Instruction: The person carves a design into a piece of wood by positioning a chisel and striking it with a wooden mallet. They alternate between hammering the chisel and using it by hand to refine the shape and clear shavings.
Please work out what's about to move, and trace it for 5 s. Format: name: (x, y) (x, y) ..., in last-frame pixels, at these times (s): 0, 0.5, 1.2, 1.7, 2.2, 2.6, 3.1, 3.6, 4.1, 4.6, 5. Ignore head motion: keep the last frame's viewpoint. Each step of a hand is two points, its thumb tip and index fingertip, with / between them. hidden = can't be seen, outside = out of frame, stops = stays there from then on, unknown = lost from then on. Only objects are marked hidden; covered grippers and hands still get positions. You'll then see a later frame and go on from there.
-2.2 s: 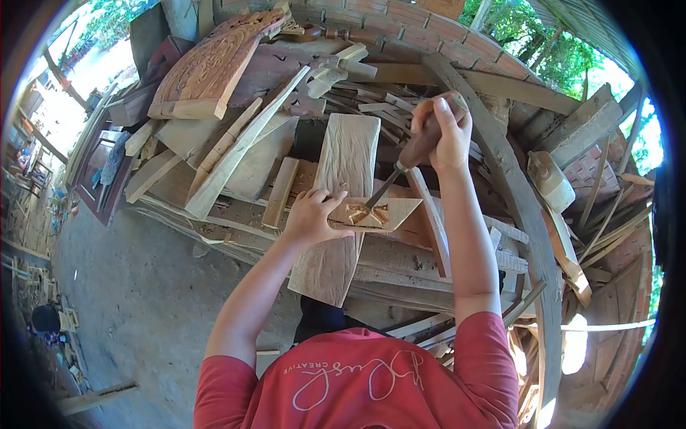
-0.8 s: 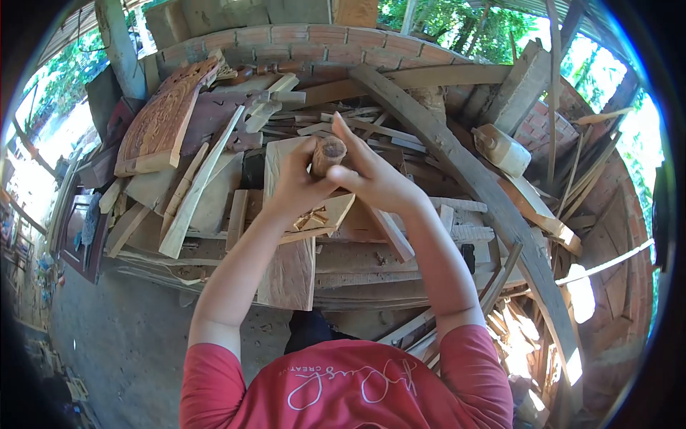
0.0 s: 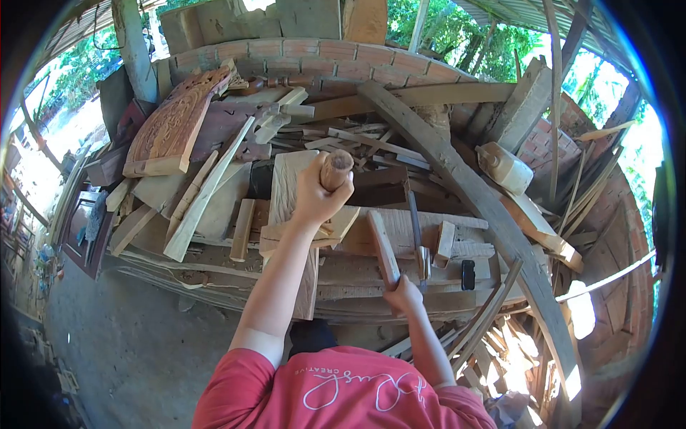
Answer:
wooden-handled chisel: (332, 177) (337, 172) (337, 172) (344, 172) (336, 168) (335, 174) (337, 175) (338, 177) (329, 178) (321, 171) (319, 161)
long wooden mallet bar: (384, 250) (497, 106) (508, 108) (415, 148) (398, 155) (388, 163) (387, 222) (380, 225) (382, 252) stops
left hand: (351, 178)/(340, 171) (354, 173)/(342, 165) (353, 174)/(346, 162) (359, 176)/(353, 161) (355, 172)/(349, 158) (352, 177)/(350, 162) (354, 180)/(349, 164) (355, 179)/(347, 172) (348, 180)/(344, 169) (328, 240)/(302, 219) (325, 242)/(304, 221)
right hand: (390, 295)/(403, 281) (454, 161)/(437, 153) (504, 145)/(472, 127) (409, 196)/(408, 180) (416, 204)/(430, 184) (416, 226)/(421, 191) (395, 246)/(406, 243) (377, 229)/(393, 224) (315, 161)/(324, 148) (314, 123)/(317, 137) (318, 102)/(319, 120)

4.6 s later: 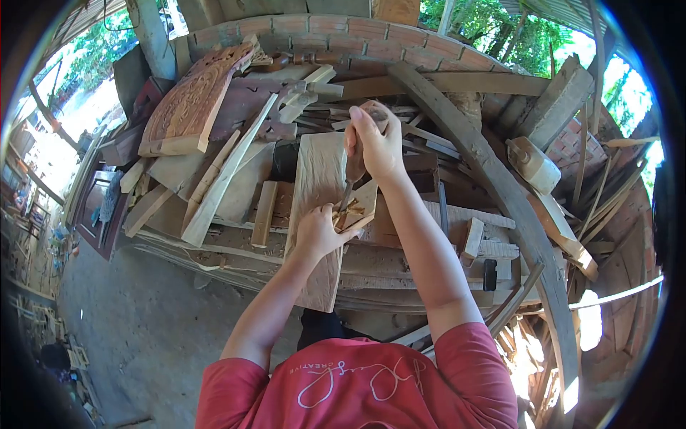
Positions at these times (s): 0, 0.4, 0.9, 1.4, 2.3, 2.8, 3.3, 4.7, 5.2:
wooden-handled chisel: (357, 163) (353, 150) (349, 146) (339, 142) (330, 157) (296, 188) (300, 211) (348, 180) (366, 199)
small carved wood piece with angled end: (347, 216) (350, 215) (350, 215) (349, 215) (357, 222) (352, 225) (348, 232) (357, 226) (354, 228)
left hand: (356, 233)/(329, 207) (351, 234)/(331, 210) (352, 234)/(331, 208) (350, 236)/(330, 210) (354, 244)/(342, 219) (353, 243)/(345, 212) (354, 246)/(350, 217) (354, 247)/(342, 221) (355, 246)/(344, 212)
right hand: (351, 108)/(354, 124) (355, 84)/(354, 104) (341, 78)/(343, 98) (321, 82)/(327, 96) (303, 97)/(306, 115) (227, 170)/(254, 177) (241, 210)/(260, 209) (334, 140)/(339, 141) (353, 174)/(365, 169)

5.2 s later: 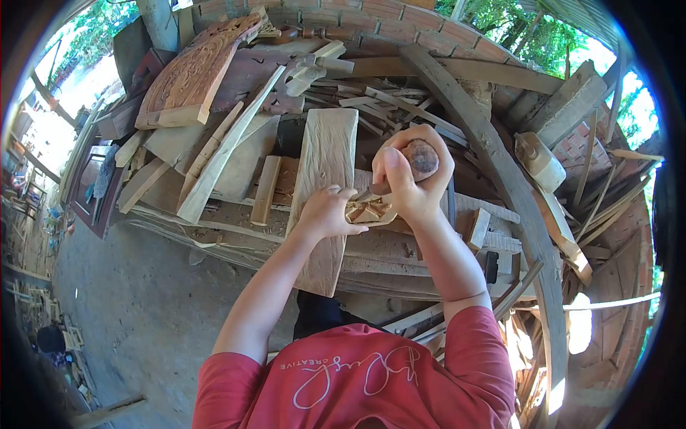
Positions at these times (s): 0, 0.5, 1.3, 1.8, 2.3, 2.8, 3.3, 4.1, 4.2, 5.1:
wooden-handled chisel: (389, 181) (395, 183) (386, 193) (376, 179) (372, 164) (393, 163) (381, 163) (381, 158) (379, 157) (388, 161)
long wooden mallet bar: (427, 212) (427, 212) (427, 212) (427, 212) (427, 212) (427, 212) (427, 212) (411, 227) (410, 223) (423, 142)
small carved wood piece with angled end: (364, 210) (365, 209) (350, 215) (353, 213) (343, 201) (353, 205) stops
left hand: (362, 229)/(352, 192) (362, 230)/(353, 194) (357, 221)/(352, 198) (365, 222)/(361, 191) (358, 218)/(351, 177) (403, 196)/(406, 163) (409, 165)/(394, 167) (407, 167)/(393, 166) (405, 165)/(394, 163) (409, 179)/(403, 168)
right hand: (377, 153)/(389, 148) (387, 153)/(398, 150) (346, 191)/(366, 173) (336, 177)/(355, 161) (338, 161)/(358, 151) (371, 162)/(384, 135) (416, 197)/(438, 179) (403, 272)/(418, 264) (407, 262)/(417, 259) (449, 236)/(468, 193)

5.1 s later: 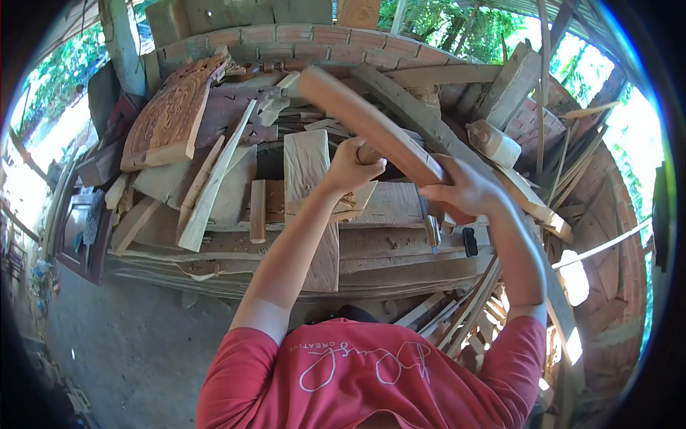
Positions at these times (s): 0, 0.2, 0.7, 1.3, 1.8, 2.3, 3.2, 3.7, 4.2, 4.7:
wooden-handled chisel: (366, 157) (369, 154) (365, 157) (370, 159) (369, 161) (368, 161) (346, 151) (355, 140) (345, 150) (335, 140)
long wooden mallet bar: (389, 137) (490, 93) (392, 145) (499, 110) (391, 207) (396, 214) stops
left hand: (384, 166)/(378, 160) (383, 166)/(375, 160) (381, 166)/(376, 160) (378, 174)/(375, 164) (386, 173)/(381, 160) (383, 172)/(379, 160) (335, 222)/(306, 195) (335, 225)/(311, 197) stops
right hand: (423, 193)/(429, 164) (479, 133)/(461, 121) (438, 189)/(437, 165) (473, 169)/(458, 148) (396, 231)/(406, 224) (401, 185)/(412, 162) (342, 113)/(351, 120) (363, 92)/(364, 99) (357, 123)/(361, 127) (324, 101)/(333, 106)

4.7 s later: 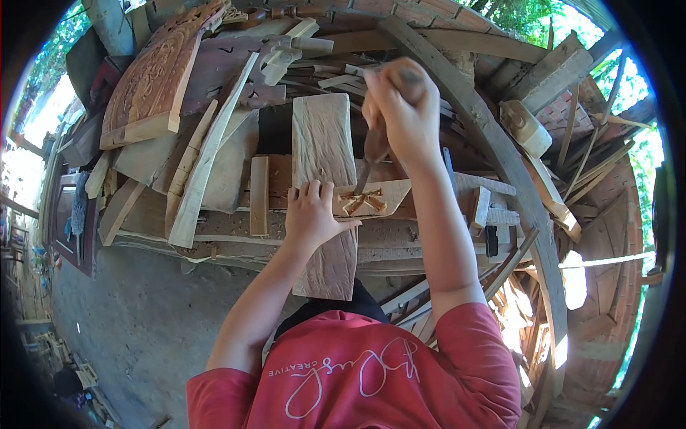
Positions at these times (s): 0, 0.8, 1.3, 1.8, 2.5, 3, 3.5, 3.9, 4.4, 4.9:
wooden-handled chisel: (377, 143) (396, 149) (420, 166) (394, 184) (350, 137) (407, 166) (407, 185) (409, 174) (408, 171) (387, 161)
long wooden mallet bar: (399, 166) (399, 166) (399, 166) (399, 166) (399, 166) (399, 166) (399, 166) (399, 166) (399, 166) (423, 199)
left hand: (356, 225)/(329, 188) (355, 224)/(328, 189) (354, 224)/(327, 187) (356, 225)/(326, 185) (356, 224)/(327, 186) (356, 226)/(326, 188) (356, 225)/(326, 186) (357, 226)/(328, 185) (428, 183)/(410, 159) (412, 161)/(400, 153)
right hand: (366, 76)/(378, 85) (429, 78)/(427, 90) (460, 116)/(458, 117) (377, 160)/(393, 154) (316, 80)/(329, 82) (438, 117)/(441, 119) (427, 146)/(436, 150) (372, 164)/(387, 158) (409, 197)/(438, 141) (420, 230)/(450, 216)

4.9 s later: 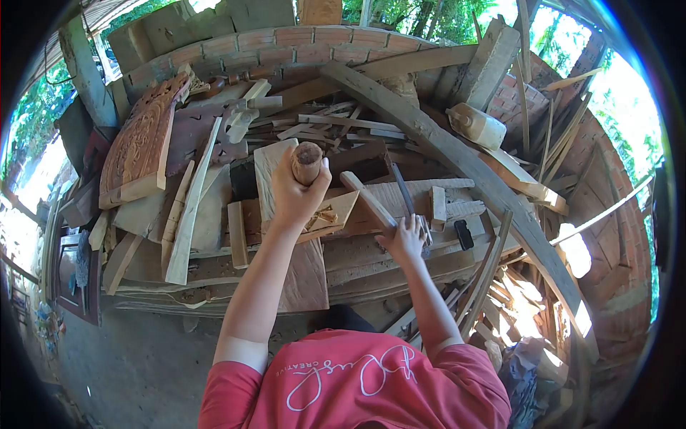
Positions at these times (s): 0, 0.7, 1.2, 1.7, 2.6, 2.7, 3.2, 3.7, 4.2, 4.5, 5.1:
wooden-handled chisel: (305, 169) (321, 170) (334, 173) (336, 170) (334, 169) (337, 167) (333, 165) (336, 168) (335, 174) (323, 176) (310, 167)
long wooden mallet bar: (377, 210) (390, 198) (341, 146) (457, 79) (352, 149) (382, 119) (412, 126) (381, 207) (376, 230) hidden hidden
left hand: (323, 164)/(313, 161) (335, 165)/(326, 163) (351, 173)/(340, 157) (351, 172)/(343, 161) (352, 172)/(342, 163) (350, 174)/(343, 158) (347, 170)/(338, 159) (351, 173)/(337, 162) (350, 179)/(341, 166) (344, 190)/(334, 171) (318, 233)/(279, 213)
right hand: (379, 237)/(405, 218) (399, 238)/(415, 231) (414, 193)/(421, 155) (476, 144)/(447, 134) (397, 205)/(403, 178) (409, 200)/(412, 175) (421, 178)/(423, 167) (386, 230)/(401, 229) (388, 194)/(364, 149) (310, 155)/(313, 150) (308, 116)/(310, 120)

